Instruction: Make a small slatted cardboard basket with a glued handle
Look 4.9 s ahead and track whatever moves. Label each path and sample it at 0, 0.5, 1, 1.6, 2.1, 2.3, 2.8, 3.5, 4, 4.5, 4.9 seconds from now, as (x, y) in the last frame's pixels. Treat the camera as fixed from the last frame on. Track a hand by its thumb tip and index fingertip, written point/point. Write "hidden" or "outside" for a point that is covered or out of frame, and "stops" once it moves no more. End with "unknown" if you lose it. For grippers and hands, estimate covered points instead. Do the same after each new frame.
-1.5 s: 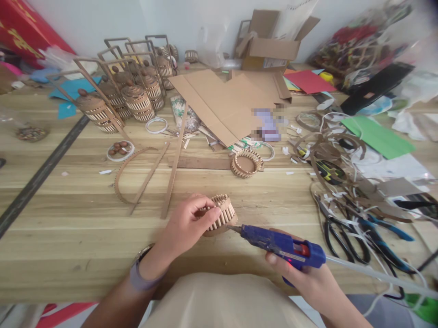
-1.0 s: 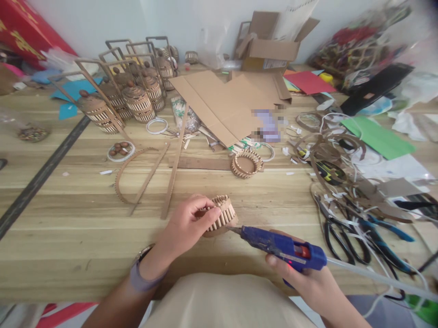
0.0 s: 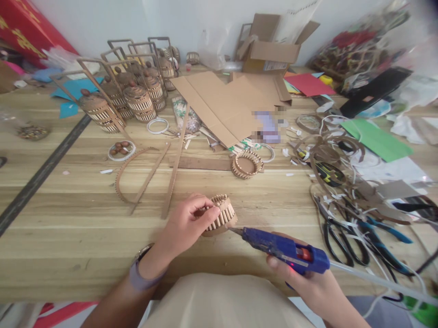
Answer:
left hand: (218, 207)/(214, 220) (218, 208)/(213, 221) (219, 210)/(215, 223) (220, 211)/(215, 224) (217, 210)/(212, 223) (217, 209)/(212, 221) (216, 208)/(213, 221) (217, 208)/(212, 221) (217, 208)/(212, 223) (220, 211)/(212, 230) (220, 213)/(217, 229)
right hand: (264, 252)/(271, 261) (263, 255)/(271, 260) (262, 253)/(274, 262) (264, 255)/(274, 264) (264, 252)/(278, 266) (263, 253)/(279, 267) (261, 256)/(281, 270) (260, 255)/(279, 270) (263, 253)/(284, 270) (261, 249)/(272, 258) (260, 245)/(276, 257)

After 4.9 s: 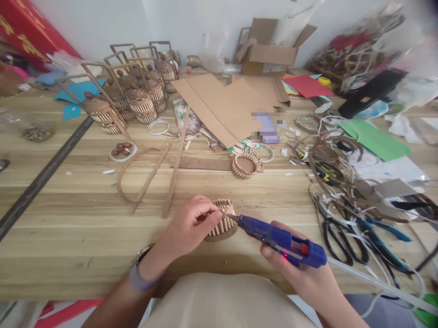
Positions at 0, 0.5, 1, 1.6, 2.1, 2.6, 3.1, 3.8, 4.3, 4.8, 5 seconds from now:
blue hot glue gun: (281, 241) (281, 241) (283, 242) (286, 242) (283, 247) (284, 246) (286, 247) (285, 249) stops
right hand: (259, 242)/(275, 254) (258, 241)/(276, 256) (260, 242)/(275, 256) (263, 242)/(278, 255) (259, 246)/(278, 261) (260, 245)/(278, 260) (261, 246)/(280, 261) (263, 248)/(278, 263) (262, 248)/(277, 261) (262, 249)/(279, 264) (264, 250)/(282, 265)

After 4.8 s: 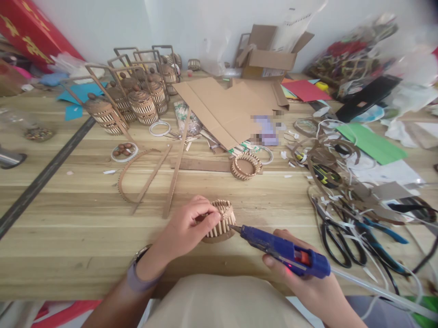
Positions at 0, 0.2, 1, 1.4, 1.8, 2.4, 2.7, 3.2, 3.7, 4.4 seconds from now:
blue hot glue gun: (284, 251) (284, 251) (280, 252) (280, 251) (281, 254) (290, 255) (286, 255) (285, 256) (275, 256) (274, 207)
small slatted cardboard basket: (219, 220) (217, 220) (219, 223) (218, 222) (218, 222) (217, 221) (218, 222) (216, 220) (216, 218) (210, 196)
long straight cardboard strip: (178, 163) (178, 163) (178, 163) (178, 163) (178, 163) (178, 163) (178, 163) (178, 163) (178, 163) (180, 154)
left hand: (219, 213)/(214, 229) (218, 211)/(213, 228) (218, 213)/(212, 230) (218, 213)/(212, 230) (218, 213)/(212, 231) (217, 212)/(211, 229) (217, 212)/(211, 229) (216, 211)/(210, 228) (214, 209)/(212, 225) (178, 194)/(175, 191)
right hand: (261, 249)/(279, 265) (263, 250)/(281, 265) (258, 250)/(279, 267) (259, 251)/(279, 266) (258, 253)/(280, 269) (266, 253)/(287, 271) (262, 253)/(280, 267) (262, 254)/(282, 269) (263, 258)/(274, 267) (275, 229)/(265, 221)

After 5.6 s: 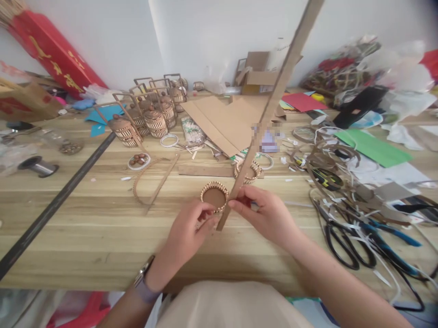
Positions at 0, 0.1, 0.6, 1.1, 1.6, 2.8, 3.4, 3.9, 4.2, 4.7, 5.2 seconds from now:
long straight cardboard strip: (267, 118) (293, 124) (299, 173) (293, 181) (294, 180) (309, 125) (278, 102) (271, 102) (286, 105) (270, 101) (248, 103)
left hand: (213, 216)/(213, 214) (207, 209)/(209, 207) (213, 217)/(218, 205) (220, 218)/(219, 212) (223, 216)/(218, 211) (224, 212)/(220, 215) (223, 210)/(219, 214) (221, 210)/(220, 212) stops
right hand: (230, 201)/(234, 209) (235, 201)/(236, 208) (232, 206)/(233, 212) (227, 206)/(228, 213) (228, 204)/(225, 210) (224, 200)/(223, 207) (224, 202)/(223, 206) (223, 203)/(223, 206) (226, 203)/(225, 206) (230, 200)/(230, 205) (231, 199)/(229, 204)

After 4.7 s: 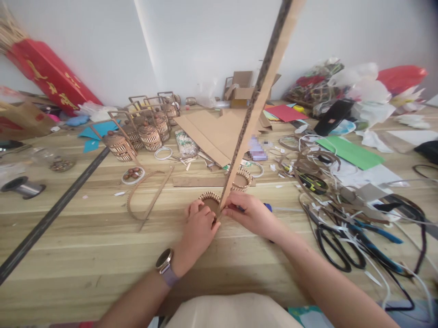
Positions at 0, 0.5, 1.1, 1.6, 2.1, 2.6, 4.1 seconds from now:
small slatted cardboard basket: (240, 179) (240, 179) (240, 179) (240, 179) (240, 179) (241, 179) (247, 206)
long straight cardboard strip: (252, 118) (233, 120) (227, 120) (226, 121) (250, 127) (269, 124) (232, 120)
left hand: (217, 221)/(214, 224) (219, 221)/(215, 221) (216, 222)/(216, 223) (218, 222)/(216, 221) (220, 230)/(216, 226) (222, 229)/(219, 217) (201, 210)/(201, 207)
right hand: (224, 210)/(224, 214) (224, 209)/(223, 214) (223, 211)/(222, 216) (223, 212)/(222, 216) (221, 216)/(220, 222) (245, 186)/(238, 184) (250, 202)/(251, 204)

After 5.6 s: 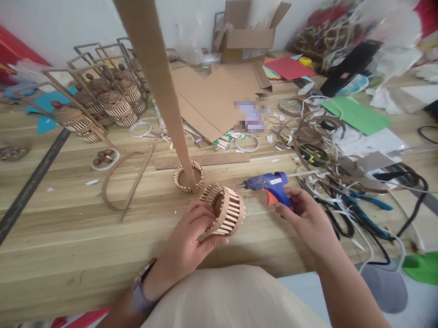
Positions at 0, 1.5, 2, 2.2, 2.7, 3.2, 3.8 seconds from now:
blue hot glue gun: (271, 186) (285, 236) (286, 238) (285, 238) (287, 242) (289, 246) (300, 248)
small slatted cardboard basket: (222, 210) (219, 201) (220, 203) (219, 203) (217, 203) (216, 204) (212, 208)
left hand: (230, 236)/(223, 232) (224, 225)/(219, 225) (225, 224)/(222, 227) (224, 224)/(222, 226) (222, 224)/(221, 227) (220, 224)/(220, 226) (214, 225)/(213, 226)
right hand: (273, 203)/(279, 195) (270, 254)/(270, 248) (269, 253)/(272, 252) (268, 251)/(276, 256) (267, 249)/(279, 255) (265, 250)/(280, 257) (275, 260)/(277, 258)

